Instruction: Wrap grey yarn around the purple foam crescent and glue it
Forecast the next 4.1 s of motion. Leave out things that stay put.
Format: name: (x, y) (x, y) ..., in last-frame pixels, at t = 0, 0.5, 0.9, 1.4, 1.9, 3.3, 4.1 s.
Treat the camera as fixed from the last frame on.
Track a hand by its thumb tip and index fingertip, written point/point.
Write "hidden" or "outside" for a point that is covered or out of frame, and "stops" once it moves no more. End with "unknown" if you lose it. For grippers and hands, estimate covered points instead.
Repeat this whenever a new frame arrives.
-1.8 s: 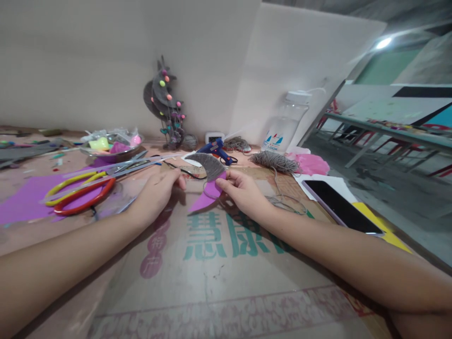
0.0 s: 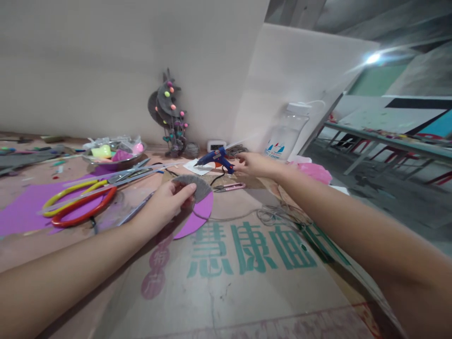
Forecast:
purple foam crescent partly wrapped in grey yarn: (202, 198) (198, 200) (203, 198) (207, 197) (212, 204) (206, 199) (205, 199)
blue hot glue gun: (215, 158) (219, 155) (229, 148) (236, 182) (232, 188) (233, 214) (229, 215)
left hand: (197, 184)/(191, 200) (196, 186)/(189, 198) (198, 187)/(195, 192) (197, 183)/(195, 190) (203, 191)/(197, 202) (198, 188)/(189, 200) (196, 188)/(192, 196)
right hand: (232, 169)/(232, 160) (219, 165)/(220, 159) (230, 162)/(226, 159) (226, 186)/(228, 188) (219, 195)/(222, 193) (231, 220)/(240, 217) (229, 221)/(239, 217)

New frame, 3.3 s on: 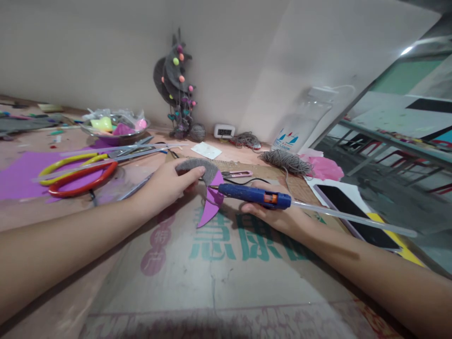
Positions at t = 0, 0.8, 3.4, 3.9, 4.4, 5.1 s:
blue hot glue gun: (253, 196) (250, 197) hidden hidden (264, 177) (235, 130)

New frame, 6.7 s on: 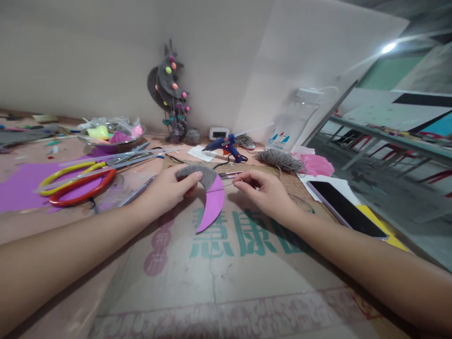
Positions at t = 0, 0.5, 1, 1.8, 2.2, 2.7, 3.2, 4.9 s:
purple foam crescent partly wrapped in grey yarn: (213, 186) (216, 195) (218, 200) (220, 205) (219, 191) (221, 193) (225, 199) (221, 193)
small pink thread snips: (231, 175) (231, 175) (231, 175) (231, 175) (231, 175) (231, 175) (231, 175) (260, 154)
left hand: (202, 174)/(193, 190) (208, 184)/(200, 193) (211, 187)/(203, 195) (213, 192)/(205, 202) (207, 177)/(194, 192) (210, 181)/(201, 190) (213, 189)/(207, 192) (208, 183)/(197, 197)
right hand: (235, 182)/(234, 184) (236, 181)/(235, 182) (235, 182)/(233, 183) (234, 182)/(233, 183) (248, 169)/(247, 170) (223, 192)/(222, 199) (224, 193)/(229, 201) (264, 157)/(254, 149)

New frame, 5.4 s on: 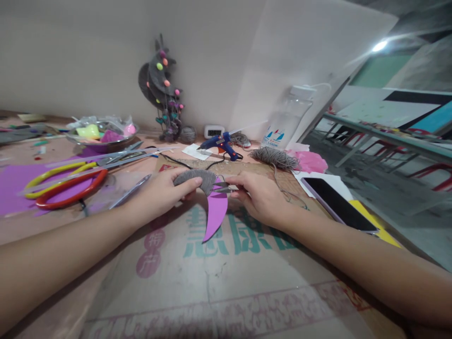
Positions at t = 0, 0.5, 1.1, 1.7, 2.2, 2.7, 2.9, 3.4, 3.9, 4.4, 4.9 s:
purple foam crescent partly wrapped in grey yarn: (214, 191) (214, 193) (214, 192) (215, 193) (215, 193) (216, 192) (217, 194) (218, 201) (219, 203) (219, 198) (218, 196)
small pink thread snips: (225, 187) (224, 190) (226, 189) (225, 189) (224, 190) (239, 167) (231, 171) stops
left hand: (201, 181)/(191, 194) (201, 182)/(191, 194) (201, 181)/(191, 193) (203, 182)/(192, 195) (202, 182)/(192, 195) (203, 184)/(191, 196) (203, 185)/(194, 195) (208, 190)/(203, 197) (209, 193)/(204, 200) (207, 187)/(196, 200) (207, 185)/(194, 199)
right hand: (231, 191)/(225, 181) (228, 195)/(222, 185) (235, 191)/(226, 183) (229, 194)/(222, 185) (230, 194)/(224, 187) (245, 167)/(240, 154) (237, 172)/(230, 159) (224, 187)/(224, 184) (224, 185)/(228, 187) (236, 171)/(231, 161) (238, 174)/(238, 168)

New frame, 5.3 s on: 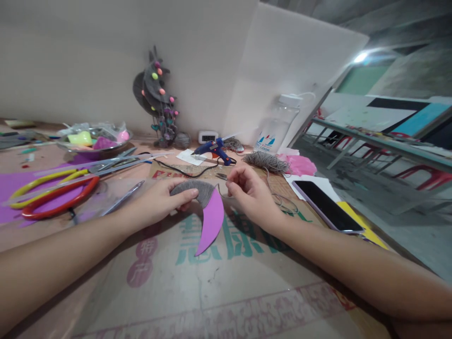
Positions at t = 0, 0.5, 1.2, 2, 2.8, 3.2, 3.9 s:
right hand: (228, 183)/(229, 180) (227, 180)/(229, 196) (212, 196)/(215, 203) (225, 177)/(223, 185) (230, 190)/(230, 192) (232, 174)/(230, 177) (258, 148)/(253, 140)

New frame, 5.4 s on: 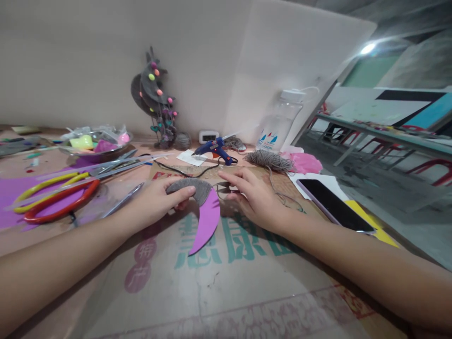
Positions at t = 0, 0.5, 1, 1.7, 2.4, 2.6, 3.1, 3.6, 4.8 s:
small pink thread snips: (227, 187) (220, 190) (218, 190) (230, 171) (220, 186) (220, 186) (220, 186) (220, 186) (231, 166)
right hand: (229, 192)/(217, 176) (226, 192)/(215, 180) (224, 193)/(213, 182) (234, 180)/(223, 164) (227, 190)/(217, 179) (228, 189)/(217, 180) (228, 189)/(217, 182) (228, 190)/(217, 179) (236, 173)/(228, 155)

